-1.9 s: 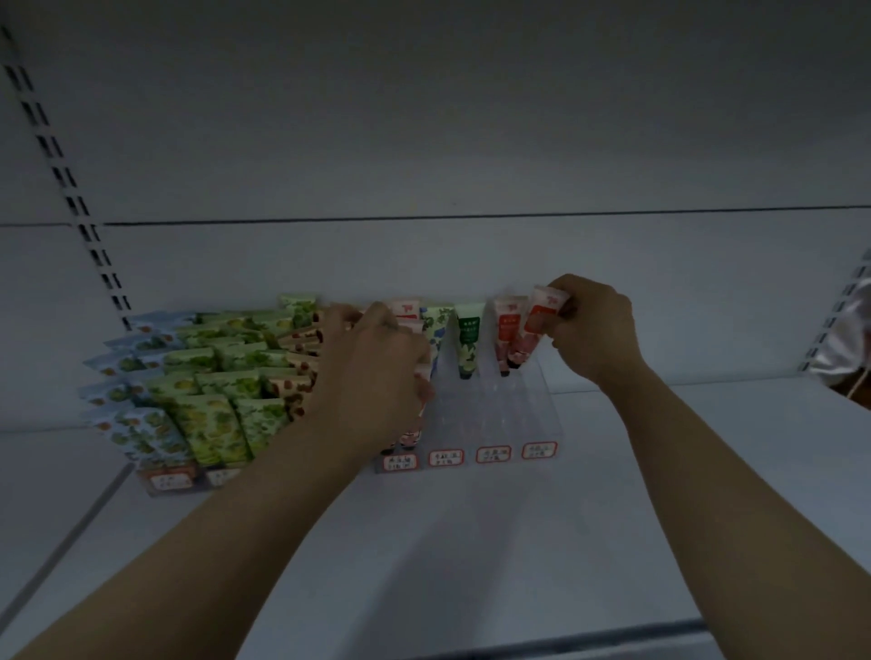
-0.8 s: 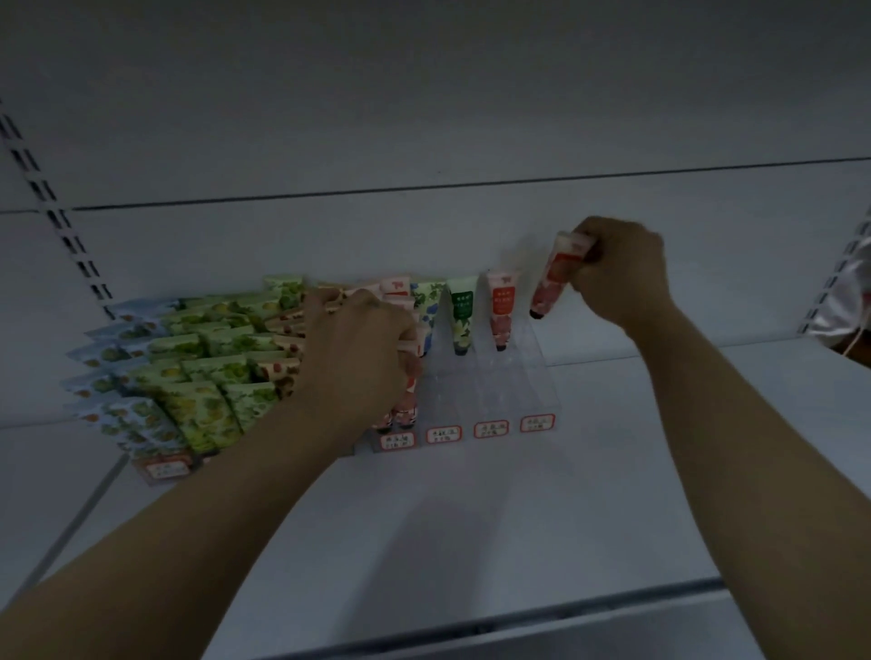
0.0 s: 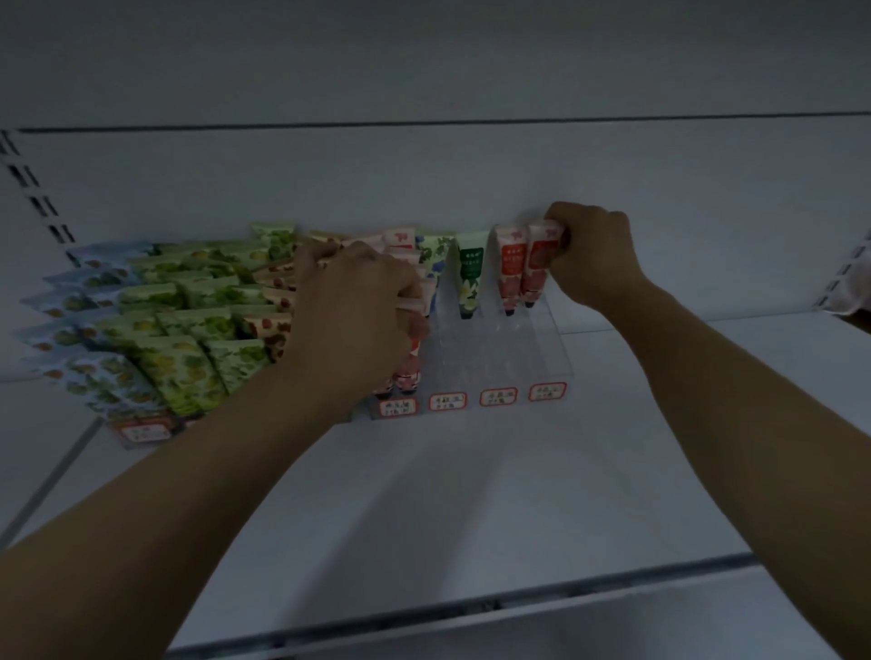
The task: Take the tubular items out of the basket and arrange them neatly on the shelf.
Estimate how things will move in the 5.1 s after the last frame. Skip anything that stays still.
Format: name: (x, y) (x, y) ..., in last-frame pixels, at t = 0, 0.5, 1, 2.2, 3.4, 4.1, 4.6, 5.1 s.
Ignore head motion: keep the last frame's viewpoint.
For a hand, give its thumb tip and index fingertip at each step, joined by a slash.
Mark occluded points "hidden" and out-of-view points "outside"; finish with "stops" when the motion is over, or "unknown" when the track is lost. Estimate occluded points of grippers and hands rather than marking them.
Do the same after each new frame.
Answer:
left hand: (402, 309)/(399, 302) (406, 302)/(417, 300) (388, 333)/(405, 340) (401, 302)/(409, 290) (386, 324)/(405, 294) (406, 324)/(399, 281) outside/(412, 628) outside
right hand: (561, 242)/(549, 245) (557, 249)/(550, 252) (560, 251)/(547, 247) (383, 359)/(418, 360) (407, 364)/(425, 328) (443, 420)/(435, 369) outside/(477, 558) outside

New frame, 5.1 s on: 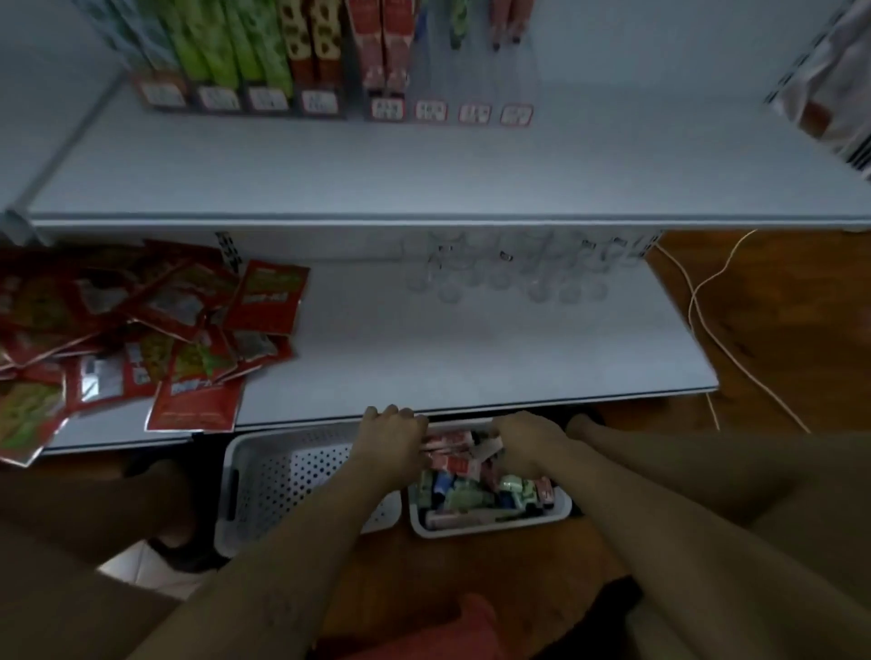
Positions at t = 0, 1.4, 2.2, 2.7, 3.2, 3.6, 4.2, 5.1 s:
pink hand cream tube: (456, 465) (479, 470) (506, 353) (505, 254) (475, 392) (462, 403) (444, 419) outside
pink hand cream tube: hidden hidden hidden hidden hidden hidden (498, 461) outside
left hand: (434, 450)/(422, 425) (442, 490)/(439, 458) (482, 352)/(467, 375) (493, 215)/(501, 227) (507, 402)/(475, 406) (459, 416)/(452, 414) (446, 421)/(440, 408) outside
right hand: (493, 469)/(491, 439) (489, 468)/(482, 462) (515, 338)/(517, 340) (554, 218)/(545, 239) (519, 449)/(532, 459) (502, 456)/(497, 442) (499, 444)/(500, 445) outside

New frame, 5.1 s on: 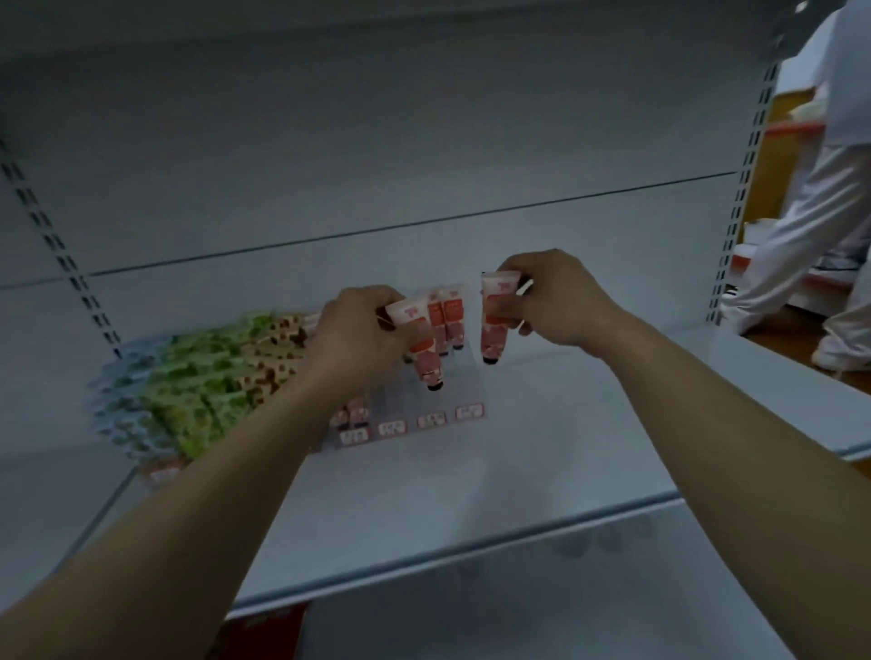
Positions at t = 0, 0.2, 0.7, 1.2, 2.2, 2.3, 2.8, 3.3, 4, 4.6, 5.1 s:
pink hand cream tube: (421, 342) (433, 312) (437, 323) (441, 325) (445, 332) (444, 332) stops
pink hand cream tube: (495, 317) (488, 293) (462, 320) (461, 319) (463, 326) stops
left hand: (429, 320)/(420, 318) (442, 298)/(433, 288) (438, 311)/(436, 304) (430, 311)/(432, 309) (435, 308)/(442, 300) (438, 307)/(443, 300) (430, 309)/(434, 302) (435, 306)/(438, 300) (436, 318)/(436, 309) (477, 519)/(459, 456) outside
right hand: (489, 306)/(492, 296) (487, 283)/(491, 270) (465, 306)/(463, 299) (466, 300)/(462, 301) (473, 314)/(467, 310) (471, 312)/(463, 305) (467, 311)/(455, 299) (470, 319)/(465, 312) (474, 340)/(494, 293) (498, 546)/(503, 468) outside

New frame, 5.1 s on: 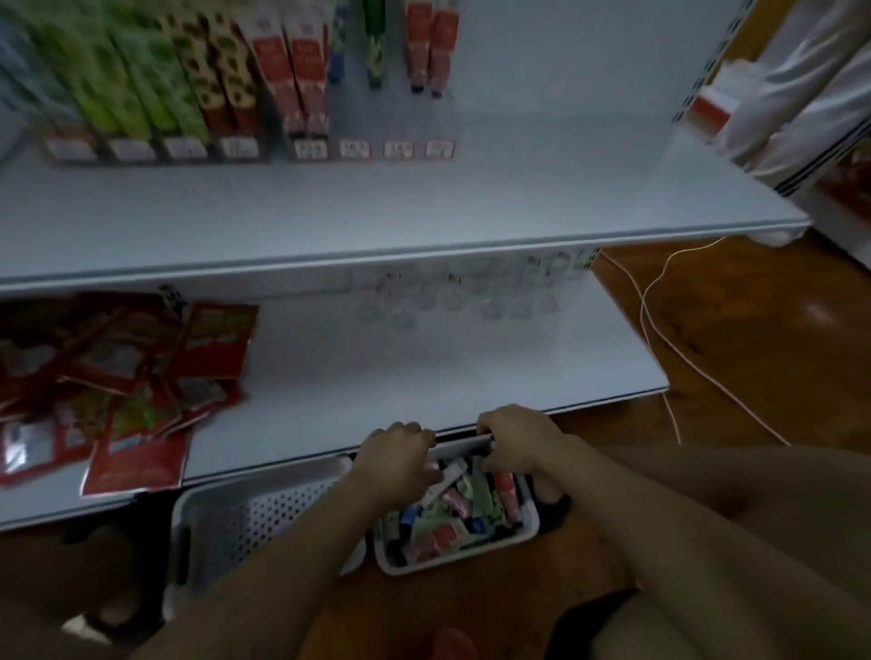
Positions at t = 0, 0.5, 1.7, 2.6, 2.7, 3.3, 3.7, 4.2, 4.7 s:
pink hand cream tube: hidden (411, 477) hidden (416, 66) (411, 53) (417, 71) (422, 75) (409, 76) (424, 81)
pink hand cream tube: (505, 490) (501, 482) (460, 397) (494, 22) (478, 20) (450, 55) (450, 61) (438, 68) (447, 73)
left hand: (444, 468)/(431, 444) (428, 501)/(437, 469) (444, 393)/(430, 409) outside outside outside (418, 5)/(424, 12) (396, 10)/(401, 15) (413, 14)/(424, 17)
right hand: (484, 461)/(484, 437) (511, 482)/(498, 446) (463, 393)/(470, 393) outside outside (470, 27)/(464, 29) (466, 21)/(464, 35) (446, 31)/(441, 39) (465, 38)/(455, 42)

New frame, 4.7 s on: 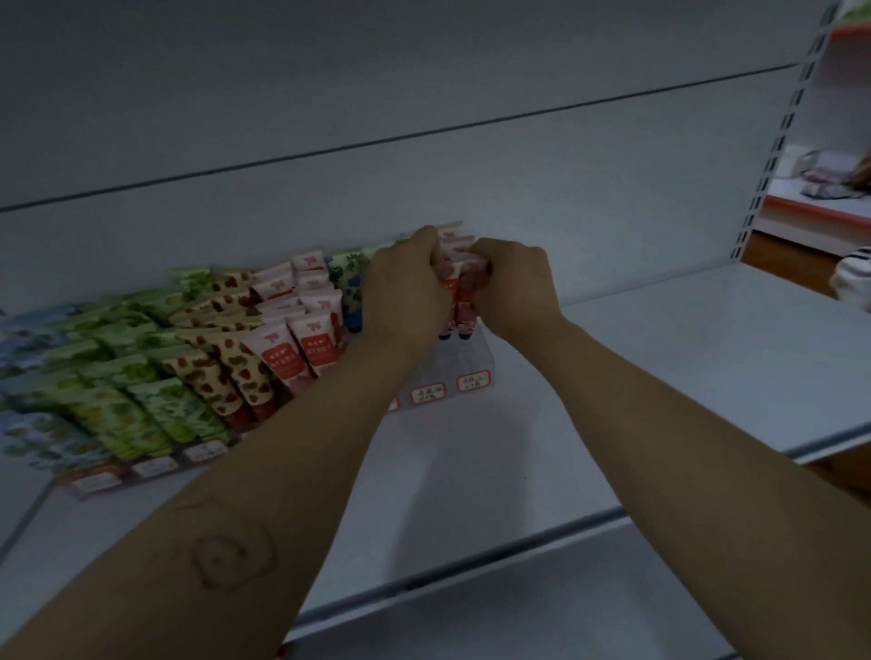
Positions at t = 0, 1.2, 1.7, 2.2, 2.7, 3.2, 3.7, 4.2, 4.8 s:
pink hand cream tube: outside outside outside outside outside outside outside outside (457, 538)
pink hand cream tube: outside outside outside outside outside outside outside outside (519, 518)
left hand: (421, 270)/(432, 272) (539, 632)/(512, 564) outside unknown
right hand: (479, 271)/(470, 273) outside/(553, 581) outside unknown

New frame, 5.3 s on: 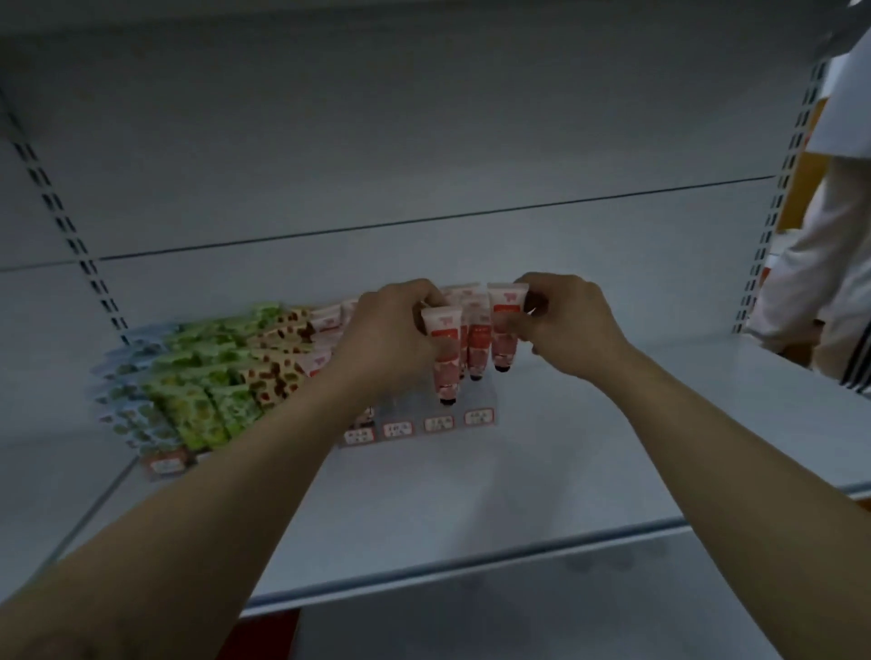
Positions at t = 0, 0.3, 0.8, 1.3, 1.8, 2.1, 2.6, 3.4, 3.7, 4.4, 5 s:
pink hand cream tube: (445, 352) (461, 343) (458, 353) (459, 352) (455, 354) (457, 360) (464, 361) (450, 362) (450, 362) hidden hidden
pink hand cream tube: (506, 325) (491, 332) (486, 346) (483, 347) (477, 351) (475, 353) (486, 357) (480, 355) (480, 355) hidden hidden
left hand: (461, 348)/(450, 319) (466, 336)/(462, 316) (456, 344)/(455, 333) (446, 331)/(453, 321) (448, 334)/(448, 329) (444, 339)/(451, 330) (462, 340)/(465, 335) (476, 489)/(459, 443) outside/(478, 644) outside outside
right hand: (498, 316)/(499, 307) (488, 326)/(495, 314) (489, 338)/(483, 325) (500, 329)/(486, 326) (479, 331)/(479, 332) (481, 331)/(473, 332) (496, 338)/(493, 340) (484, 480)/(489, 427) outside/(517, 654) outside outside

